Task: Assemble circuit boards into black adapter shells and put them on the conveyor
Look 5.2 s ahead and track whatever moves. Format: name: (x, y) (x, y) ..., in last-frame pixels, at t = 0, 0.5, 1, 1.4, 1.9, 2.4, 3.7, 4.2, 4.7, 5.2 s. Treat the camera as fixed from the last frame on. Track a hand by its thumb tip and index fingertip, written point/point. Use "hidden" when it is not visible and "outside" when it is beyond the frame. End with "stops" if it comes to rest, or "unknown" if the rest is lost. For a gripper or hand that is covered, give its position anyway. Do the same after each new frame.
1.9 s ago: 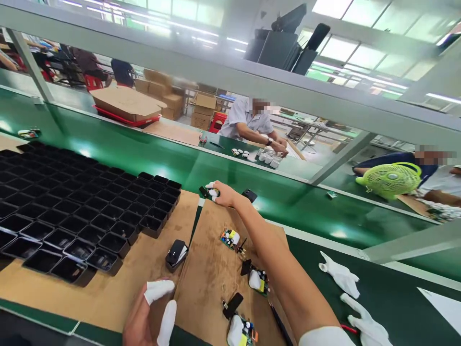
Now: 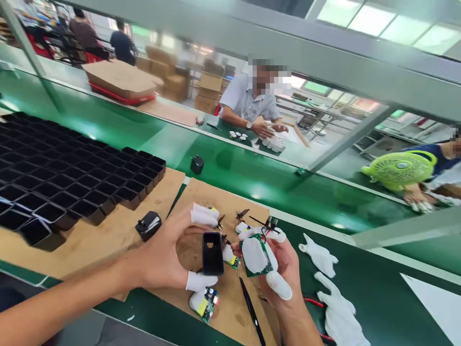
circuit board with black plug cap: (258, 256) (256, 256) (244, 271) (229, 265) (223, 264) (221, 262) (230, 264) (224, 263) (221, 263) (217, 262)
left hand: (213, 275)/(216, 224) (215, 278)/(224, 237) (217, 281)/(228, 238) (216, 280)/(227, 242) (215, 277)/(228, 240) stops
right hand: (264, 276)/(257, 233) (270, 277)/(260, 233) (248, 317)/(247, 240) (232, 318)/(236, 247) (215, 309)/(234, 247) (210, 304)/(229, 247) (232, 303)/(244, 242) (219, 303)/(241, 243) (213, 303)/(236, 244) (205, 294)/(221, 249)

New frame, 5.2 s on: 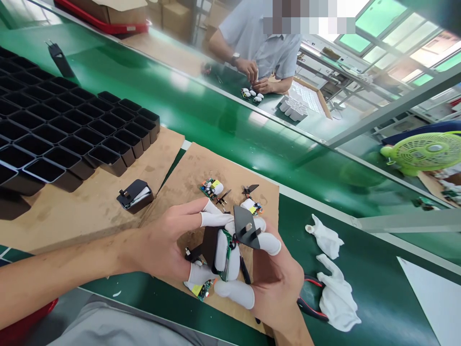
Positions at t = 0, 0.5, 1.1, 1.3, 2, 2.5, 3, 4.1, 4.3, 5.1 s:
black adapter shell: (210, 248) (210, 245) (217, 242) (217, 243) (214, 241) (210, 225) (235, 238) (200, 287) (180, 291) (196, 266)
circuit board with black plug cap: (225, 254) (220, 250) (219, 244) (219, 244) (219, 244) (218, 226) hidden hidden hidden hidden
black tweezers: (245, 272) (245, 272) (245, 272) (245, 272) (245, 272) (245, 272) (245, 272) (245, 272) (245, 272) (261, 340)
left hand: (217, 274)/(243, 226) (215, 268)/(236, 231) (217, 256)/(233, 228) (216, 259)/(234, 225) (211, 256)/(231, 224) (216, 241)/(222, 208) (227, 272)/(220, 215) (189, 338)/(190, 246) (171, 338)/(183, 256) (206, 290)/(185, 249)
right hand: (206, 290)/(231, 239) (201, 280)/(219, 227) (226, 256)/(232, 219) (224, 254)/(230, 224) (208, 255)/(221, 234) (216, 250)/(225, 234) (256, 244)/(256, 233) (223, 301)/(222, 278) (206, 305)/(201, 280) (246, 311)/(245, 300)

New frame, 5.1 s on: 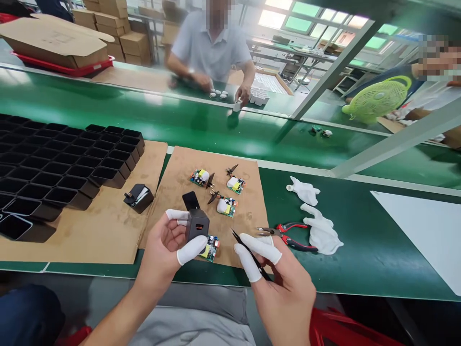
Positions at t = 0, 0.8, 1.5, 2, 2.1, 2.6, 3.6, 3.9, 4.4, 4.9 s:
black tweezers: (252, 257) (238, 264) (229, 261) (227, 263) (227, 264) (240, 265) (234, 262) (232, 260) (230, 262) (229, 265)
left hand: (207, 237)/(188, 221) (205, 242)/(187, 222) (200, 239)/(182, 218) (199, 241)/(181, 219) (199, 242)/(181, 221) (200, 231)/(182, 212) (201, 240)/(183, 217) (200, 239)/(183, 217) (199, 239)/(181, 216) (196, 240)/(180, 217)
right hand: (240, 245)/(236, 235) (229, 252)/(215, 244) (220, 242)/(203, 234) (219, 245)/(204, 254) (221, 246)/(204, 253) (230, 253)/(217, 238) (225, 245)/(209, 241) (223, 244)/(210, 237) (220, 243)/(205, 251) (220, 248)/(208, 269)

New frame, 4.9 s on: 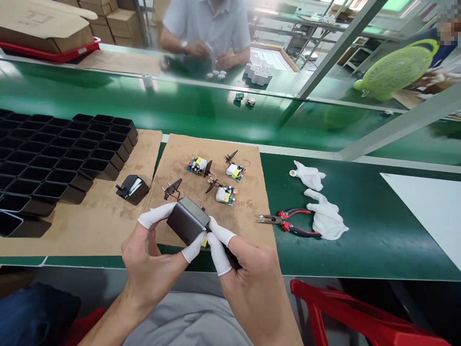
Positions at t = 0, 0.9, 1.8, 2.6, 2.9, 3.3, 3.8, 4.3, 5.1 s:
black adapter shell: (188, 222) (174, 210) (104, 233) (101, 250) (103, 234) (101, 228) (104, 225) (101, 224) (93, 230)
circuit board with black plug cap: hidden hidden (103, 226) (101, 251) (106, 232) hidden hidden hidden hidden
black tweezers: (229, 254) (251, 225) (234, 227) stops
left hand: (193, 230)/(175, 207) (180, 220)/(165, 202) (118, 235)/(96, 224) (116, 264)/(99, 229) (120, 241)/(98, 221) (115, 233)/(97, 220) (116, 236)/(100, 220) (111, 238)/(97, 219) (109, 238)/(78, 225)
right hand: (218, 238)/(206, 259) (244, 223)/(244, 212) (101, 241)/(100, 217) (104, 229)/(101, 206) (107, 230)/(112, 206) (104, 227)/(90, 224) (108, 230)/(112, 244) (105, 233)/(99, 240) (108, 237)/(82, 249)

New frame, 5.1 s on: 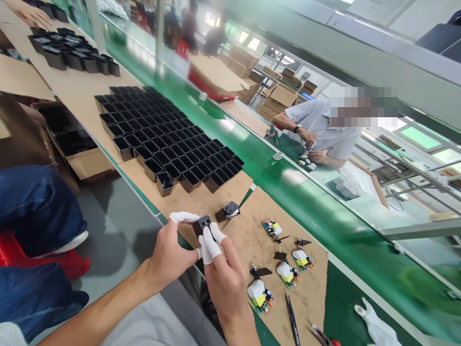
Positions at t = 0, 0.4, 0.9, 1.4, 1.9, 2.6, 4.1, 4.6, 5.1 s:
black adapter shell: (201, 229) (204, 219) (208, 215) (272, 235) (222, 225) (213, 218) (343, 217) (332, 214) (378, 215)
left hand: (196, 238)/(194, 217) (196, 236)/(192, 210) (182, 221)/(178, 202) (189, 222)/(188, 209) (199, 235)/(202, 215) (196, 231)/(204, 225) unknown
right hand: (212, 244)/(198, 239) (207, 233)/(200, 226) (209, 237)/(199, 230) (256, 245)/(247, 234) (211, 236)/(205, 228) (208, 239)/(197, 234) (326, 213)/(329, 211) (301, 208)/(319, 206) (305, 242)/(306, 233)

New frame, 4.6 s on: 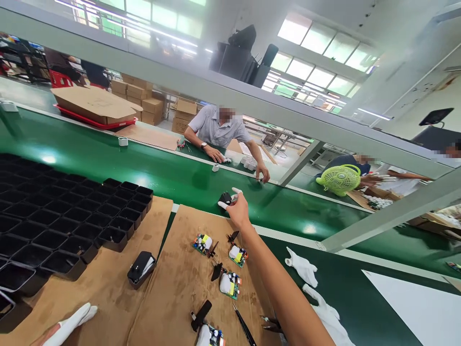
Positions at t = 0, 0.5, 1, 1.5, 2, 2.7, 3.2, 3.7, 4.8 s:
black adapter shell: (225, 201) (216, 210) stops
black adapter shell: hidden hidden hidden (76, 250) (127, 238) (202, 274) (205, 280) (201, 284) (200, 286)
circuit board with black plug cap: (203, 243) (203, 243) (203, 243) (193, 240) (201, 246) (228, 255) (225, 284) (215, 283) (211, 287)
right hand: (219, 200)/(230, 189) (223, 235)/(223, 225) (211, 247)/(191, 236) (186, 242)/(202, 228) (196, 255)/(208, 239) (232, 258)/(219, 244) (225, 317)/(225, 262) (210, 327)/(217, 262) (205, 325)/(210, 266)

